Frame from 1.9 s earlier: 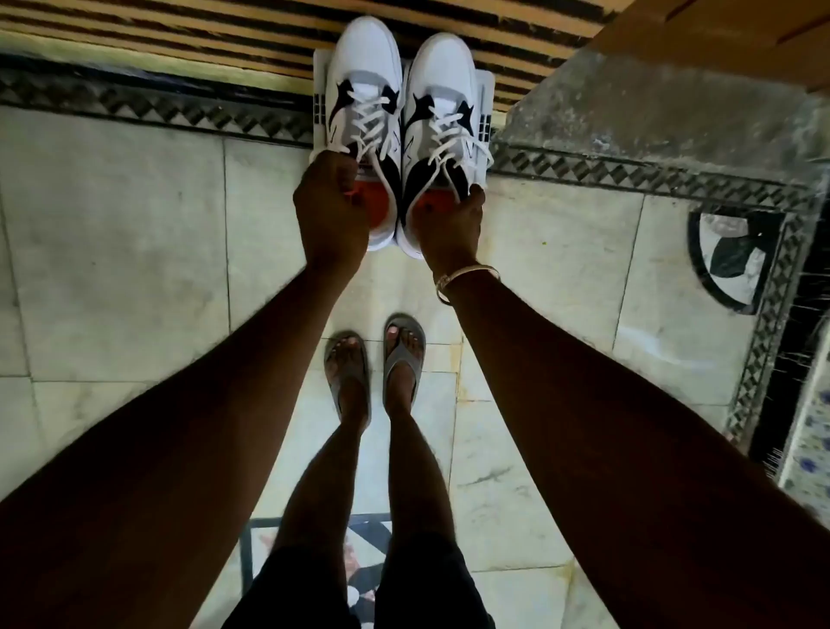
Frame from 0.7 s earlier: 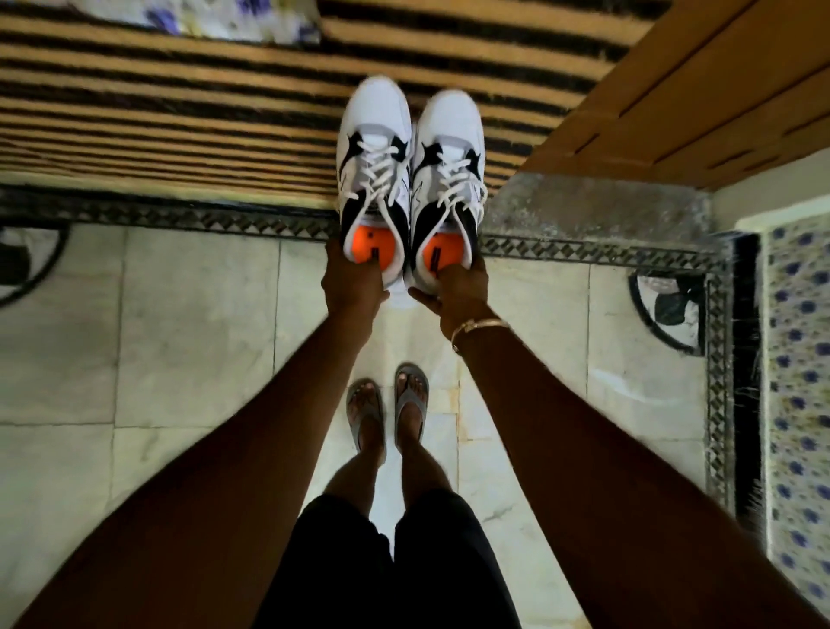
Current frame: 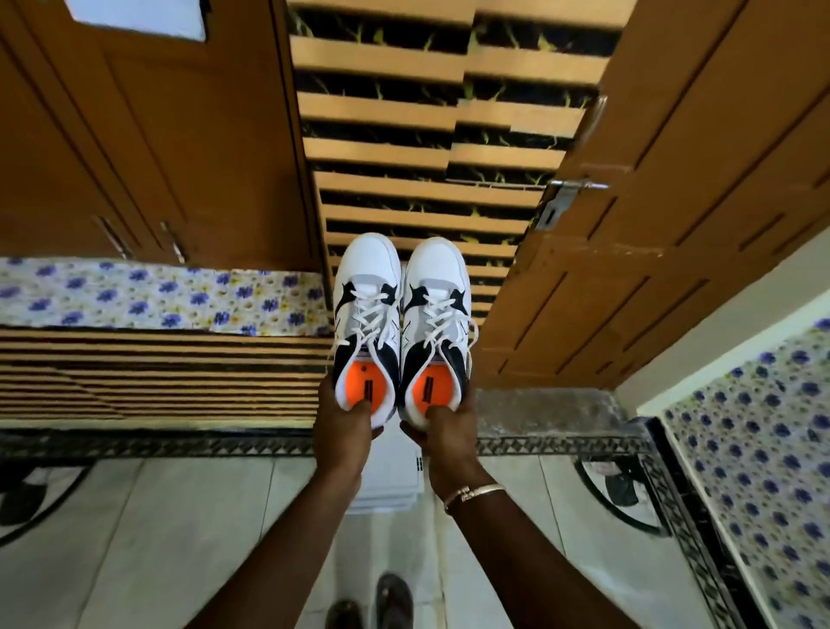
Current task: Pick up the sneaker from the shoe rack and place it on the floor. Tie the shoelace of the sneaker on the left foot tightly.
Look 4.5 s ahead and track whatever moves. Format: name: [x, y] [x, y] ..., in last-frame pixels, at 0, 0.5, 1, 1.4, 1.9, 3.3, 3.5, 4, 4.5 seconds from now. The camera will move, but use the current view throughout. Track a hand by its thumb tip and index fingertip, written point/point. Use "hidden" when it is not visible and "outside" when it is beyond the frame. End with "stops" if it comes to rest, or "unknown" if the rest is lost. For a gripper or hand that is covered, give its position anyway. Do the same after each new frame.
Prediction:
white and black sneaker (left shoe): [367, 327] [385, 285] [398, 340] [408, 469] [412, 608] [354, 602] [355, 602] [356, 617] [354, 625]
white and black sneaker (right shoe): [436, 331] [465, 295] [479, 351] [493, 466] [502, 611] [387, 607] [386, 608] [385, 617] outside
left hand: [368, 407]/[357, 366] [376, 371]/[351, 336] [389, 429]/[362, 387] [406, 574]/[384, 521] outside outside/[347, 626] outside/[344, 626] outside [351, 615]/[341, 621]
right hand: [432, 418]/[444, 370] [444, 395]/[477, 343] [462, 458]/[492, 399] [495, 592]/[510, 520] outside outside/[392, 627] outside/[393, 625] outside [367, 617]/[372, 615]

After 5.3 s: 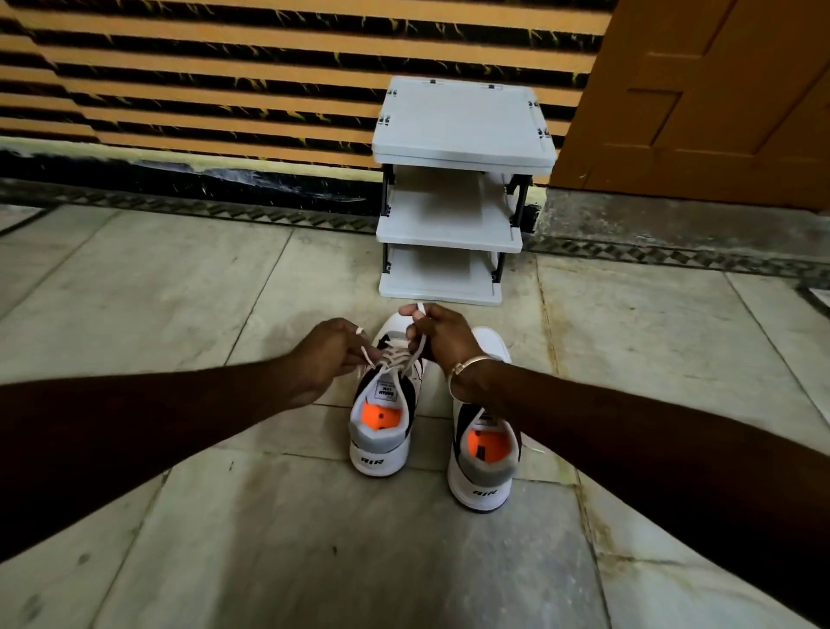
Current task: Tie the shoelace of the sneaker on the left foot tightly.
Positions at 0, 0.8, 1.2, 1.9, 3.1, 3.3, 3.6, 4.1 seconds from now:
left hand: [365, 344]/[370, 341] [387, 343]/[390, 314] [395, 367]/[391, 354] [253, 358]/[251, 367] [364, 381]/[360, 382] [355, 377]/[354, 383] [337, 383]/[333, 375] [348, 392]/[332, 390]
right hand: [416, 316]/[402, 318] [403, 336]/[415, 352] [395, 325]/[409, 344] [481, 358]/[494, 361] [417, 382]/[426, 386] [418, 388]/[426, 378] [435, 386]/[439, 387] [429, 349]/[429, 358]

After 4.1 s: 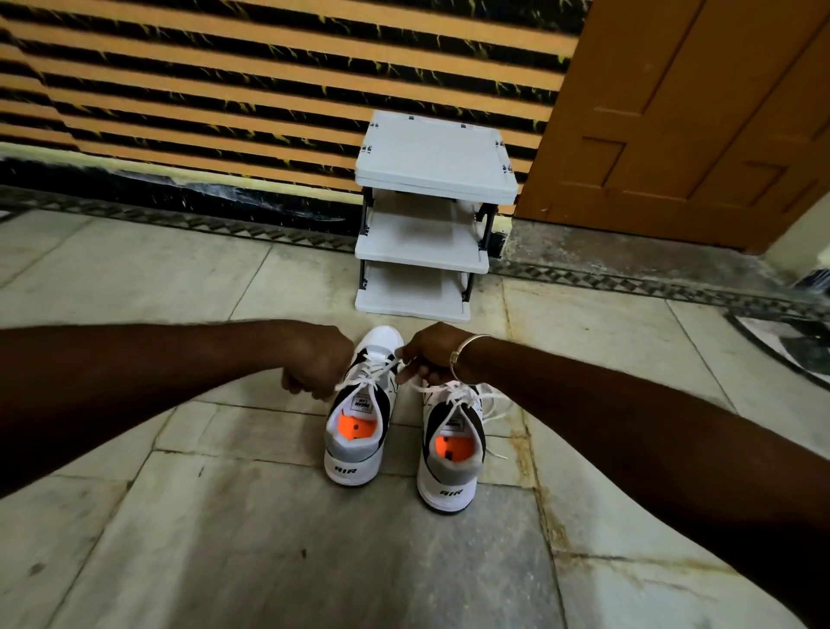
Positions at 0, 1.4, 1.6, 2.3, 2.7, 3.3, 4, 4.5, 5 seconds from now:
left hand: [325, 394]/[309, 392] [371, 354]/[377, 356] [365, 363]/[378, 368] [361, 368]/[368, 366] [370, 365]/[377, 344] [351, 376]/[346, 369] [349, 396]/[341, 382] [356, 373]/[348, 379] [340, 375]/[344, 380]
right hand: [402, 355]/[402, 364] [378, 365]/[395, 360] [377, 367]/[389, 364] [391, 368]/[405, 361] [390, 362]/[396, 361] [409, 364]/[418, 362] [407, 379]/[415, 357] [399, 380]/[392, 381] [405, 384]/[401, 385]

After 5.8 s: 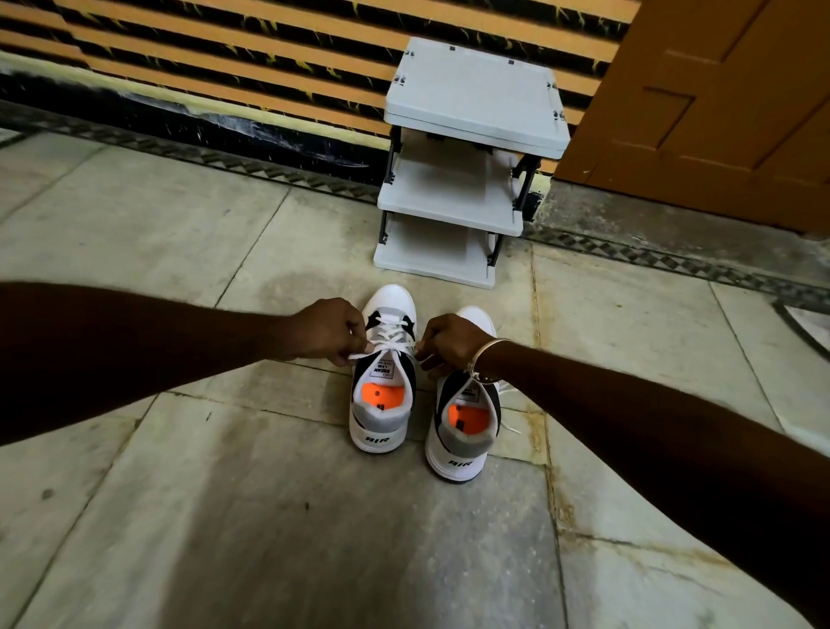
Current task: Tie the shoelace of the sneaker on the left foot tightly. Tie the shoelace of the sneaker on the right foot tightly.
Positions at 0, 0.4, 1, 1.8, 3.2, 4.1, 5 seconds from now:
white and black sneaker (left shoe): [384, 370] [383, 368] [383, 369] [379, 372] [371, 374] [356, 362] [356, 362]
white and black sneaker (right shoe): [464, 396] [464, 396] [464, 396] [464, 396] [464, 396] [464, 396] [446, 408]
left hand: [374, 352]/[357, 351] [367, 347]/[354, 348] [383, 358]/[369, 341] [364, 344]/[368, 346] [347, 385]/[339, 371] [409, 363]/[429, 325] [458, 391]/[454, 382]
right hand: [422, 348]/[424, 352] [431, 347]/[429, 348] [395, 357]/[411, 343] [409, 368]/[417, 361] [368, 374]/[399, 374] [500, 357]/[496, 338] [478, 379]/[483, 376]

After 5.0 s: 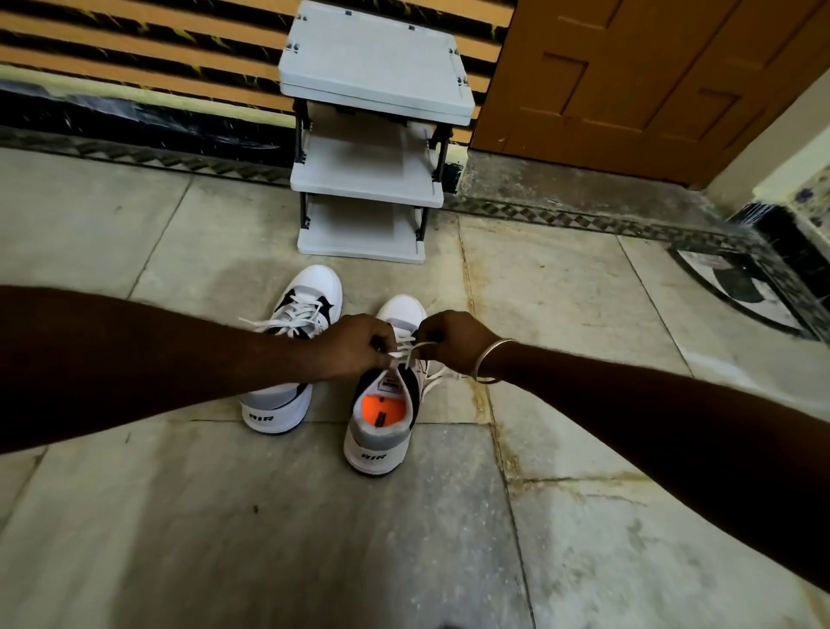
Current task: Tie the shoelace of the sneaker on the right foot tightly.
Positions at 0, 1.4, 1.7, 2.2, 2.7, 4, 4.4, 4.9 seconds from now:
left hand: [397, 366]/[392, 358] [378, 276]/[363, 289] [395, 340]/[418, 312] [400, 357]/[394, 347] [347, 317]/[335, 328] [372, 371]/[380, 339] [361, 356]/[351, 356] [353, 354]/[346, 349]
right hand: [416, 352]/[420, 349] [405, 334]/[407, 337] [417, 329]/[423, 308] [420, 331]/[411, 331] [438, 361]/[435, 361] [395, 383]/[411, 353] [410, 373]/[432, 377] [430, 361]/[438, 374]

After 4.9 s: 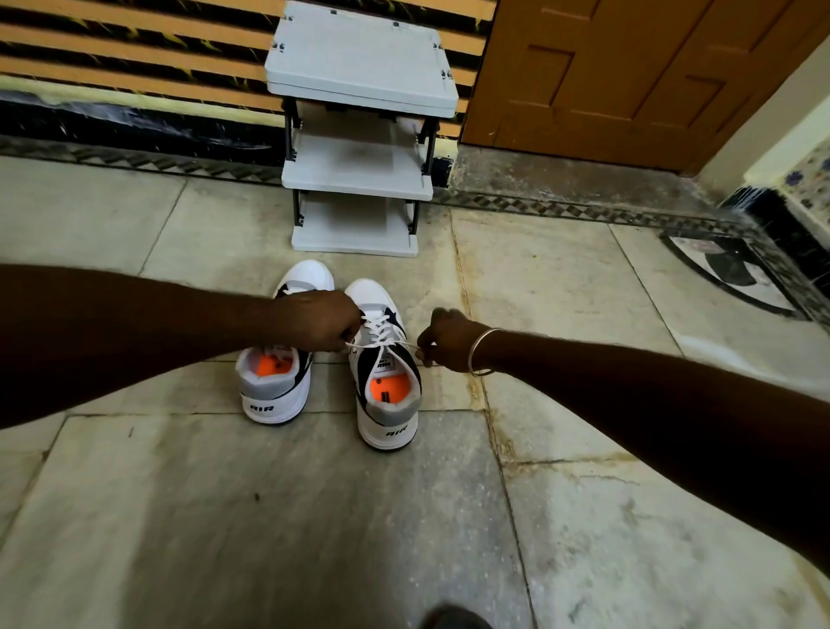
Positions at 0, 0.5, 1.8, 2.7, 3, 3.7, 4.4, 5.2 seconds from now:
left hand: [346, 344]/[340, 339] [352, 343]/[332, 337] [391, 311]/[392, 310] [381, 322]/[392, 334] [385, 321]/[392, 323] [382, 343]/[376, 339] [345, 337]/[331, 338] [356, 343]/[337, 343]
right hand: [422, 349]/[431, 361] [422, 333]/[426, 338] [405, 313]/[404, 320] [391, 330]/[405, 327] [393, 332]/[405, 330] [397, 328]/[398, 324] [421, 340]/[411, 344] [412, 352]/[414, 351]

